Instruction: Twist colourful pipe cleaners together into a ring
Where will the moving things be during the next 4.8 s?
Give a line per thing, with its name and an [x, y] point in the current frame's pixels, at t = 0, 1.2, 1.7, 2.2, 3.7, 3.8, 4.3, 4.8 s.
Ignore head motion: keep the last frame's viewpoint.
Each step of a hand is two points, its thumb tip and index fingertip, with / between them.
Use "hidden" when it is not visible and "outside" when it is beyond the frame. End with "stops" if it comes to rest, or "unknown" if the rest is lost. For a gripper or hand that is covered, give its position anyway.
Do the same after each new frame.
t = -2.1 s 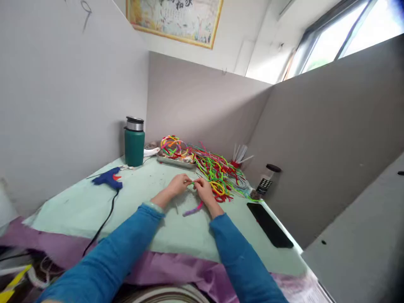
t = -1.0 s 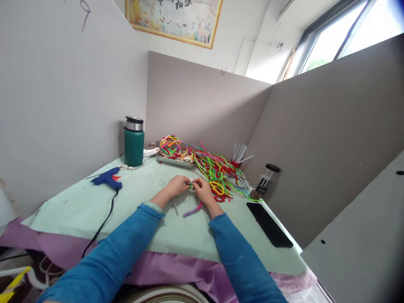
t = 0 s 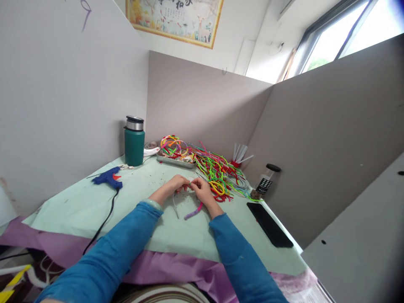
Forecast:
left hand: [191, 182]/[188, 188] [190, 183]/[193, 182] [192, 182]/[192, 184] [193, 183]/[190, 190] [191, 183]/[188, 189] [190, 183]/[188, 190] [191, 181]/[192, 180] [192, 182]/[194, 181]

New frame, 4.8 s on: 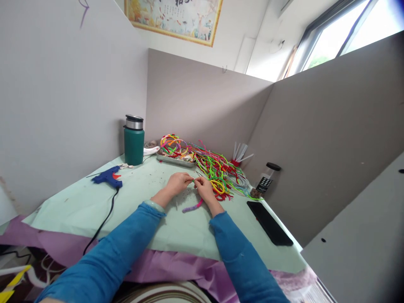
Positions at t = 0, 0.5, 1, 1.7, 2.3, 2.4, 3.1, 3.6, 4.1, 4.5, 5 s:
lime green pipe cleaner: hidden hidden hidden hidden [221, 168] [222, 167] [213, 181] [213, 170] [214, 164] [225, 181] [219, 174]
left hand: [192, 181]/[194, 180] [190, 182]/[192, 182] [188, 184]/[189, 186] [190, 183]/[189, 188] [189, 185]/[189, 188] [189, 185]/[188, 188] [191, 175]/[192, 179] [195, 183]/[192, 183] [196, 195]/[195, 196] [196, 187]/[193, 190] [198, 184]/[190, 187]
right hand: [196, 181]/[195, 183] [195, 183]/[193, 185] [193, 184]/[192, 186] [202, 177]/[201, 180] [222, 173]/[220, 173] [224, 171]/[221, 170] [195, 180]/[191, 175] [199, 176]/[197, 176] [210, 173]/[207, 175] [206, 179]/[205, 174] [197, 178]/[198, 184]

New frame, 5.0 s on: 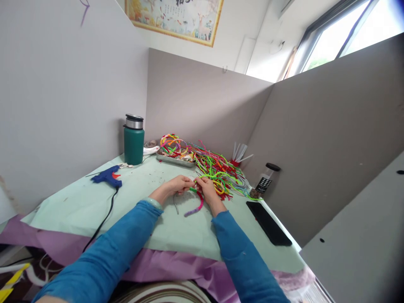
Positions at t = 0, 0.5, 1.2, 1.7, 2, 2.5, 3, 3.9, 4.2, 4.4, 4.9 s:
lime green pipe cleaner: [218, 174] [222, 175] [208, 160] [209, 160] [209, 159] [208, 159] [207, 160] [195, 169] [191, 176] [188, 180] [183, 188]
left hand: [197, 184]/[189, 187] [195, 184]/[193, 185] [196, 185]/[193, 189] [196, 187]/[194, 189] [196, 186]/[194, 187] [196, 186]/[193, 188] [196, 185]/[195, 186] [195, 177]/[194, 178] [192, 175]/[190, 179] [189, 174]/[188, 176] [192, 181]/[190, 181]
right hand: [196, 178]/[197, 184] [201, 175]/[200, 180] [197, 177]/[198, 184] [199, 176]/[199, 183] [199, 176]/[199, 183] [199, 176]/[198, 182] [199, 177]/[199, 183] [193, 181]/[194, 188] [189, 186]/[192, 192] [188, 189]/[192, 195] [196, 178]/[195, 184]

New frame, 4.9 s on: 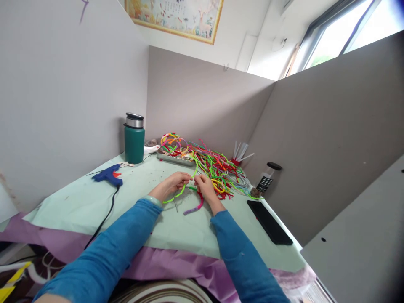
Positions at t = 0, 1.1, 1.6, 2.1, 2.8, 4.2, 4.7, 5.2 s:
lime green pipe cleaner: [184, 187] [193, 182] [190, 188] [187, 215] [200, 219] stops
left hand: [192, 179]/[190, 180] [195, 183]/[195, 183] [197, 188]/[193, 188] [195, 175]/[193, 178] [193, 174]/[190, 174] [193, 178]/[194, 177] [195, 178]/[192, 177] [194, 177]/[191, 180]
right hand: [196, 176]/[196, 183] [207, 173]/[207, 176] [207, 173]/[208, 175] [193, 178]/[193, 181] [189, 183]/[190, 187] [193, 180]/[195, 183] [194, 179]/[195, 181] [196, 179]/[195, 179]

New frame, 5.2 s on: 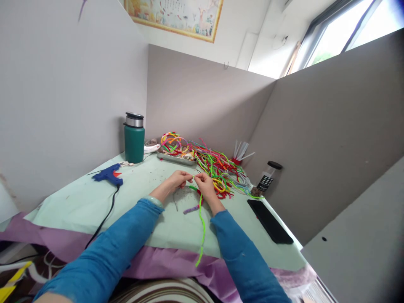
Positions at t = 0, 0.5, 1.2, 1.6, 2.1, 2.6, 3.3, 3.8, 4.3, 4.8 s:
lime green pipe cleaner: [203, 220] [202, 219] [203, 221] [206, 221] [208, 219] [210, 219] [211, 214] [198, 189] [194, 177] [199, 173]
left hand: [195, 177]/[191, 180] [194, 178]/[190, 180] [193, 180]/[190, 181] [190, 181]/[191, 181] [193, 179]/[193, 179] [191, 178]/[191, 180] [191, 173]/[189, 174] [200, 188]/[196, 191] [197, 181]/[193, 183] [197, 182]/[194, 184]
right hand: [196, 178]/[195, 179] [195, 180]/[193, 181] [194, 179]/[193, 181] [194, 180]/[194, 183] [196, 179]/[197, 182] [194, 180]/[196, 183] [197, 178]/[197, 182] [207, 171]/[207, 174] [196, 177]/[196, 180] [198, 175]/[199, 179]

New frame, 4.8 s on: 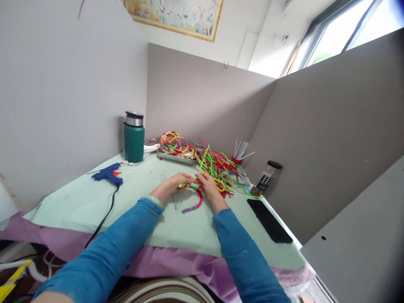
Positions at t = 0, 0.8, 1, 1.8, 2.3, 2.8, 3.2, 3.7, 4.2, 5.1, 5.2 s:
lime green pipe cleaner: [199, 173] [222, 173] [215, 178] [218, 176] [218, 174] [217, 174] [216, 173] stops
left hand: [197, 181]/[194, 183] [199, 185]/[192, 189] [198, 181]/[193, 186] [193, 176]/[191, 182] [187, 185]/[188, 185] [194, 182]/[190, 186] [197, 184]/[189, 187] stops
right hand: [198, 175]/[199, 179] [211, 169]/[210, 175] [200, 172]/[200, 179] [199, 175]/[200, 181] stops

